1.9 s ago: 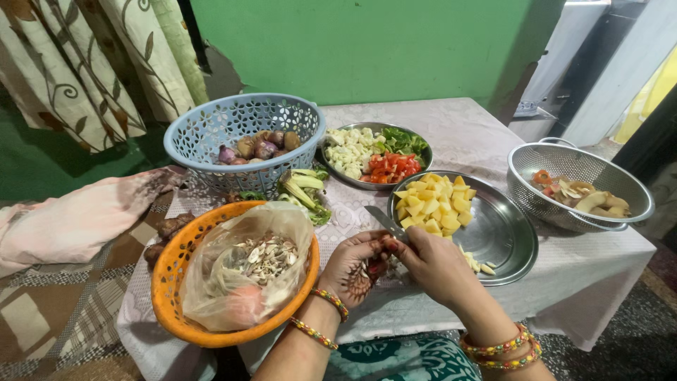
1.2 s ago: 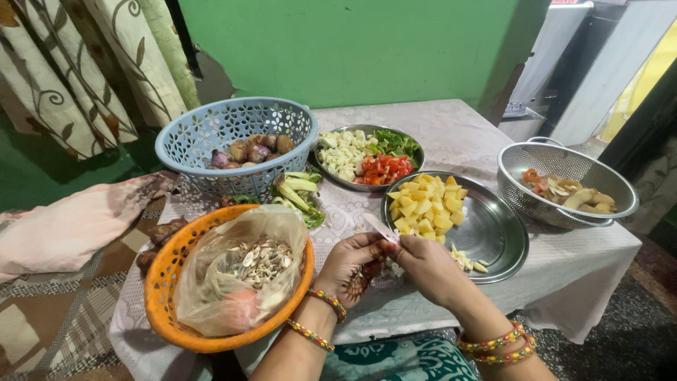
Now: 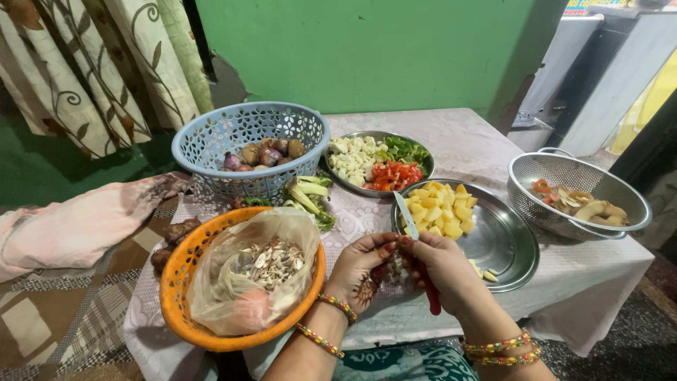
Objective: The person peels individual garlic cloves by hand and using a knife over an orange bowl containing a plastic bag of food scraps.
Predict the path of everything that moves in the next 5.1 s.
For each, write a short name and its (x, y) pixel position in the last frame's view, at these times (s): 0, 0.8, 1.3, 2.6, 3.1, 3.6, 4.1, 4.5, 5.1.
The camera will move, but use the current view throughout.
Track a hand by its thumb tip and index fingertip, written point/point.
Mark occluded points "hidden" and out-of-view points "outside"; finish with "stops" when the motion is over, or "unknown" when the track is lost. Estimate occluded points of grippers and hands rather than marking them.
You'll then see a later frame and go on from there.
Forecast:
red-handled knife: (416, 240) (419, 239) (416, 236) (405, 236) (408, 235) (412, 235) (420, 234) (423, 236) (394, 233)
garlic clove: (397, 241) (399, 242) (397, 242) (395, 241) (397, 242) (396, 242) (394, 238) (382, 232) (378, 233)
left hand: (389, 245)/(395, 239) (387, 245)/(392, 239) (388, 241)/(392, 238) (388, 242)/(393, 240) (388, 244)/(395, 241) (391, 243)/(394, 243) (385, 241)/(392, 239) (374, 235)/(382, 231) (371, 231)/(374, 233)
right hand: (410, 243)/(405, 250) (410, 242)/(409, 252) (404, 239)/(405, 254) (402, 250)/(412, 247) (401, 248)/(414, 248) (398, 245)/(410, 252) (406, 239)/(408, 252) (404, 239)/(412, 253) (386, 247)/(398, 244)

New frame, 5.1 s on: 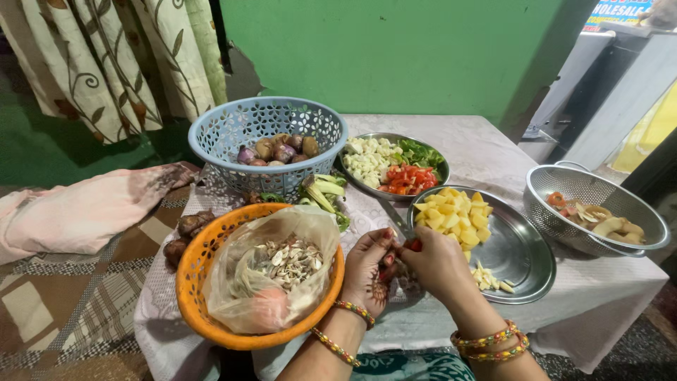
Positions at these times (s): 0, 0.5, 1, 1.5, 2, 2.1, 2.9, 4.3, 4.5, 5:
red-handled knife: (409, 236) (427, 230) (462, 233) (475, 242) (401, 253) (395, 258) (410, 246) (366, 230) (346, 231) (352, 211)
translucent plastic bag of garlic: (273, 268) (273, 268) (273, 268) (273, 268) (273, 268) (273, 268) (273, 268) (273, 268) (273, 268) (286, 255)
bits of garlic skin: hidden hidden (388, 261) (368, 255) (376, 250) (377, 256) (379, 257) hidden hidden hidden
left hand: (387, 233)/(389, 235) (390, 236)/(398, 232) (392, 238)/(404, 236) (358, 222)/(378, 225) (350, 225)/(390, 223) (347, 227)/(385, 222) (351, 227)/(383, 224) (291, 212)/(296, 216) (287, 254)/(288, 253) (278, 283)/(284, 259)
right hand: (401, 250)/(412, 247) (412, 237)/(415, 238) (449, 242)/(446, 241) (463, 253)/(474, 254) (391, 266)/(394, 257) (381, 271)/(391, 262) (393, 253)/(410, 255) (346, 242)/(363, 247) (329, 246)/(351, 243) (337, 221)/(348, 225)

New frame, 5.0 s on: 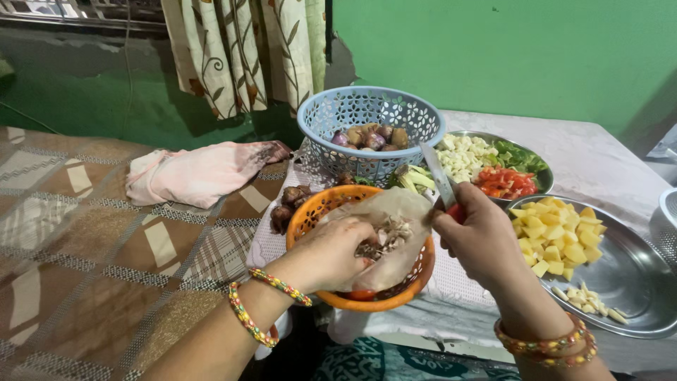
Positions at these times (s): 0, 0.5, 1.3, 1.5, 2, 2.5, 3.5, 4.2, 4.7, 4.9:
red-handled knife: (452, 205) (462, 237) (462, 244) (461, 247) (463, 249) (461, 249) stops
translucent plastic bag of garlic: (386, 238) (392, 242) (392, 249) stops
left hand: (366, 264)/(373, 242) (398, 281)/(415, 265) (375, 228)/(383, 220) (385, 233)/(393, 224) (409, 278)/(399, 266) (390, 252)/(393, 247) (380, 237)/(384, 233) (374, 251)/(384, 249) (378, 248)/(386, 238) (388, 246)/(383, 234)
right hand: (434, 214)/(444, 219) (446, 247)/(454, 239) (447, 253)/(454, 249) (446, 256)/(455, 252) (446, 256)/(454, 254) (446, 259)/(453, 255) stops

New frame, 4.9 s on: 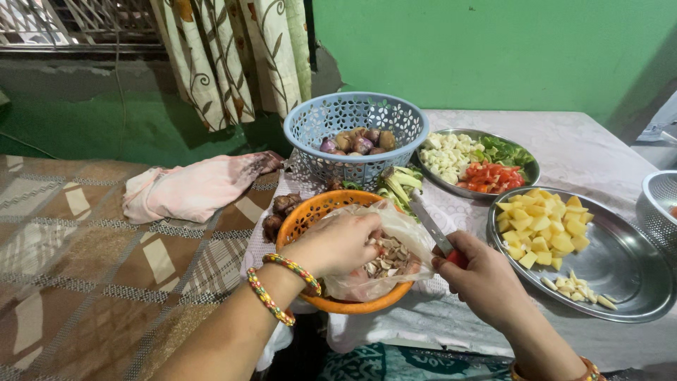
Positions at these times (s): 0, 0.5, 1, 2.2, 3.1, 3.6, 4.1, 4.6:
red-handled knife: (447, 250) (450, 249) (450, 250) (449, 249) (449, 250) (448, 252) (426, 263) (429, 253)
translucent plastic bag of garlic: (381, 253) (380, 255) (380, 255) (379, 255) (380, 253) (381, 253) (360, 257) (374, 251)
garlic clove: hidden hidden hidden hidden hidden hidden (364, 212) (401, 206)
left hand: (378, 250)/(373, 237) (385, 237)/(377, 233) (369, 237)/(375, 236) (379, 223)/(367, 213) (374, 244)/(372, 245) (368, 235)/(373, 233) (364, 215)/(369, 223) (389, 210)/(399, 206)
right hand: (432, 259)/(440, 257) (434, 258)/(442, 255) (434, 259)/(442, 257) (434, 259)/(444, 255) (434, 258)/(442, 257) (432, 261)/(441, 259) (412, 266)/(417, 270) (408, 255)/(419, 268)

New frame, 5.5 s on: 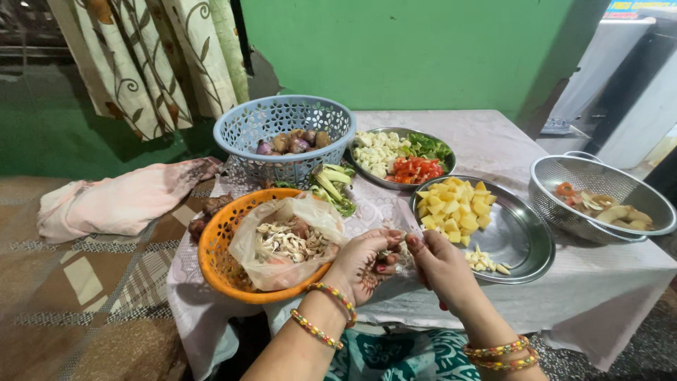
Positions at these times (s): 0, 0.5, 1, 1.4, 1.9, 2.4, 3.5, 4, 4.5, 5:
right hand: (411, 236)/(421, 260) (406, 242)/(418, 259) (404, 242)/(412, 262) (403, 240)/(397, 249) (402, 239)/(407, 251) (403, 240)/(411, 249) (417, 234)/(410, 237) (411, 232)/(407, 239) (409, 236)/(410, 246) (409, 236)/(413, 244)

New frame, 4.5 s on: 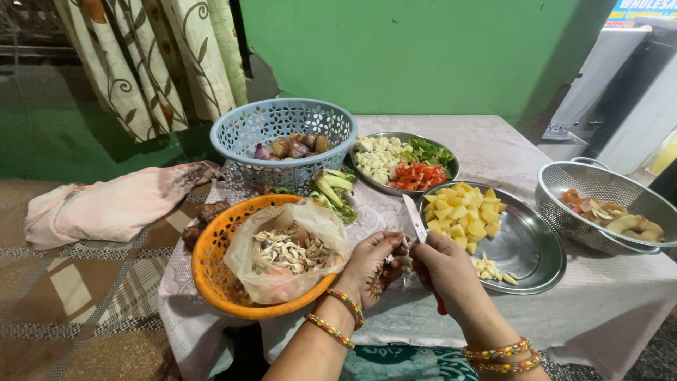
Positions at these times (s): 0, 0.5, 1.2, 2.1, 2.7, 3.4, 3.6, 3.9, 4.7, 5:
right hand: (415, 245)/(416, 256) (415, 245)/(419, 254) (418, 239)/(426, 246) (410, 250)/(420, 244) (419, 244)/(428, 260) (417, 243)/(425, 254) (414, 242)/(429, 251) (415, 246)/(421, 245) (413, 249)/(426, 253) (415, 250)/(421, 247)

